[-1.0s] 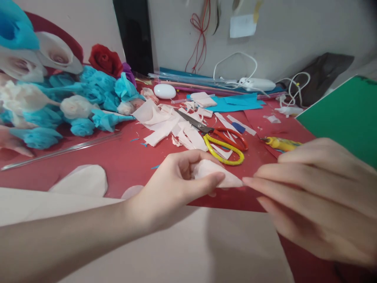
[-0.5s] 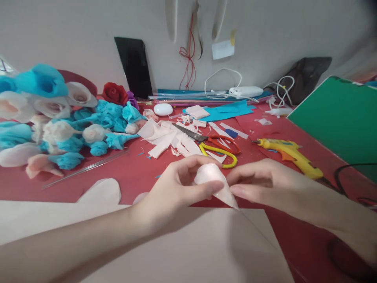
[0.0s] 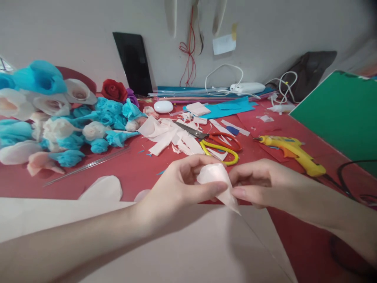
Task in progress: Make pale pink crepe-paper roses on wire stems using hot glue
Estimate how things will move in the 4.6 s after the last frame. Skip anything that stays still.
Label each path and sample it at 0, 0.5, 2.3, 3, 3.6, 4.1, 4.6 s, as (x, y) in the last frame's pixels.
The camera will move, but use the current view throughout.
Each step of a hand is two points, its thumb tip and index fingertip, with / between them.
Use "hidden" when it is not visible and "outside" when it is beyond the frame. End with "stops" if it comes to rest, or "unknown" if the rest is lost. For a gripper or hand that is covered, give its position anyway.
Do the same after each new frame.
pale pink crepe-paper rose on wire stem: (218, 180) (219, 182) (241, 151) (242, 155) (230, 145) (226, 145) (220, 132)
left hand: (231, 184)/(222, 171) (232, 186)/(223, 173) (211, 205)/(187, 231) (240, 181)/(233, 202) (232, 172)/(214, 194) (215, 176)/(208, 186) (224, 161)/(209, 179)
right hand: (227, 192)/(225, 201) (227, 191)/(227, 204) (230, 171)/(223, 175) (228, 175)/(224, 183) unknown

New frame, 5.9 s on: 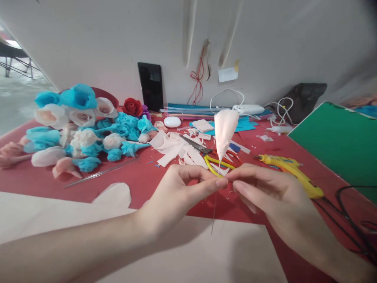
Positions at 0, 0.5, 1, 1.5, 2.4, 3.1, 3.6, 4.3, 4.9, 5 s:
pale pink crepe-paper rose on wire stem: (224, 132) (241, 149) (230, 138) (232, 138) (262, 119) (229, 146) (239, 141) (235, 143) (255, 128) (267, 130)
left hand: (231, 178)/(224, 199) (230, 194)/(222, 213) (229, 185)/(225, 203) (230, 189)/(226, 205) (214, 164)/(197, 183) (228, 178)/(226, 191) (203, 156)/(197, 173) (224, 171)/(224, 181) (203, 171)/(202, 184) (202, 173)/(203, 188)
right hand: (230, 182)/(225, 182) (231, 178)/(231, 187) (232, 175)/(229, 181) (229, 175)/(223, 179) (248, 151)/(249, 160) (221, 189)/(225, 200) (225, 177)/(231, 190) (223, 180)/(227, 191) (243, 162)/(245, 175) (248, 164)/(241, 178)

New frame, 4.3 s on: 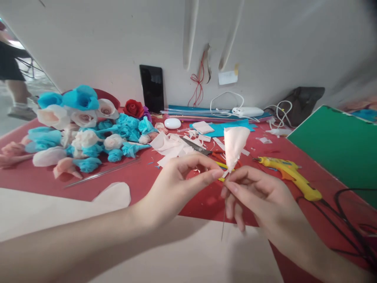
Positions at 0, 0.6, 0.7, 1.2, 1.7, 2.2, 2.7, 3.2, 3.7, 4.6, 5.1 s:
pale pink crepe-paper rose on wire stem: (234, 145) (254, 130) (265, 133) (248, 136) (247, 139) (230, 153) (224, 159) (228, 158) (229, 153) (262, 187) (250, 201)
left hand: (224, 173)/(223, 183) (203, 172)/(202, 186) (202, 175)/(202, 189) (205, 173)/(208, 183) (199, 149)/(198, 163) (235, 183)/(241, 170) (230, 182)/(247, 185) (240, 189)/(246, 182) (236, 177)/(238, 183) (155, 196)/(167, 205) (155, 194)/(157, 202)
right hand: (223, 181)/(227, 192) (242, 163)/(244, 176) (247, 166)/(240, 179) (242, 158)/(227, 161) (240, 171)/(235, 181) (230, 198)/(230, 206) (223, 203)/(219, 209) (222, 201)/(221, 213) (219, 197)/(219, 205) (232, 181)/(224, 177) (236, 181)/(227, 177)

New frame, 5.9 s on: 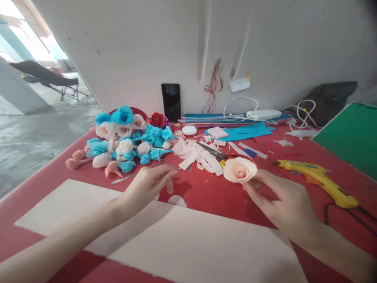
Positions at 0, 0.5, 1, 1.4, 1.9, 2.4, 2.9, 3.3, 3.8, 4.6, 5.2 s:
pale pink crepe-paper rose on wire stem: (240, 171) (250, 188) (267, 169) (257, 190) (293, 183) (266, 175) (259, 165) (260, 160) (263, 164) (266, 169) (265, 169)
pale pink crepe-paper petal: (177, 202) (178, 207) (183, 189) (230, 189) (246, 159) (242, 160) (240, 160) (237, 162) (243, 170) (243, 177) (243, 178)
left hand: (174, 174)/(181, 177) (176, 205)/(173, 207) (180, 177)/(182, 182) (236, 187)/(244, 182) (246, 162)/(264, 175) (248, 168)/(266, 169) (252, 183)/(289, 171) (265, 181)/(267, 190) (267, 182)/(282, 171) (272, 188)/(299, 198) (274, 193)/(323, 200)
right hand: (249, 178)/(247, 184) (251, 179)/(244, 181) (248, 178)/(242, 181) (243, 205)/(245, 214) (254, 188)/(255, 197) (252, 188)/(251, 195) (253, 191)/(251, 195) (259, 192)/(257, 199) (251, 196)/(242, 191) (247, 206)/(239, 192) (249, 196)/(236, 189)

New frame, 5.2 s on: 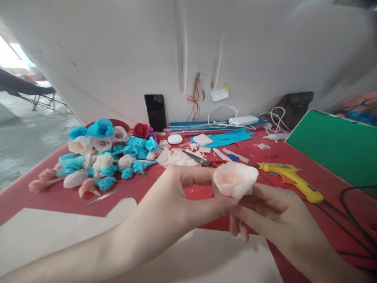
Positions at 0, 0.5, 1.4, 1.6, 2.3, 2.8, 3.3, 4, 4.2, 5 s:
pale pink crepe-paper rose on wire stem: (236, 179) (229, 176) (230, 176) (231, 172) (224, 195) (229, 207) (225, 202) (225, 202) (229, 199) (225, 241)
pale pink crepe-paper petal: (219, 189) (218, 184) (218, 184) (220, 182) (221, 209) (227, 209) (232, 208) (232, 206) (236, 200) (210, 241)
left hand: (241, 204)/(276, 208) (239, 193)/(239, 212) (243, 198)/(253, 212) (214, 174)/(233, 152) (231, 220)/(241, 165) (241, 220)/(241, 205) (228, 201)/(234, 216) (227, 209)/(228, 221) (230, 207)/(236, 211) (237, 254)/(263, 236)
right hand: (225, 207)/(214, 200) (225, 205)/(223, 206) (226, 202)/(223, 207) (228, 197)/(230, 209) (239, 222)/(236, 237) (237, 218)/(247, 246) (235, 213)/(245, 237) (230, 221)/(236, 232) (230, 218)/(235, 229) (246, 256)/(243, 249)

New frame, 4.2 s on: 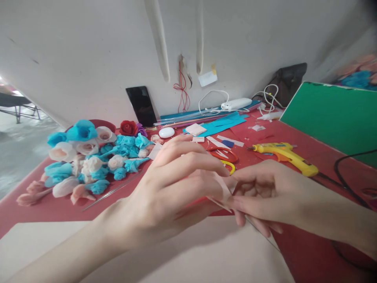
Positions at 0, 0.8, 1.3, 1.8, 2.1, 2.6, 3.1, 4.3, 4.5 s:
pale pink crepe-paper rose on wire stem: (219, 187) (218, 229) (219, 238) (221, 241) (220, 239) (220, 234) (218, 233) (220, 225) (220, 235)
pale pink crepe-paper petal: (227, 187) (201, 233) (222, 216) (225, 216) (224, 213) (225, 210) (231, 210) (226, 204) (228, 216)
left hand: (220, 195)/(225, 199) (230, 241)/(253, 222) (240, 227)/(246, 221) (230, 238)/(238, 239) (257, 253)/(247, 218) (233, 232)/(230, 229) (230, 230)/(233, 220) (232, 227)/(232, 173) (243, 244)/(239, 219)
right hand: (223, 206)/(228, 216) (239, 242)/(238, 233) (239, 243)/(259, 241) (251, 242)/(259, 246) (245, 239)/(245, 241) (250, 238)/(251, 244) (243, 236)/(241, 238) (256, 246)/(255, 240) (256, 252)/(253, 247)

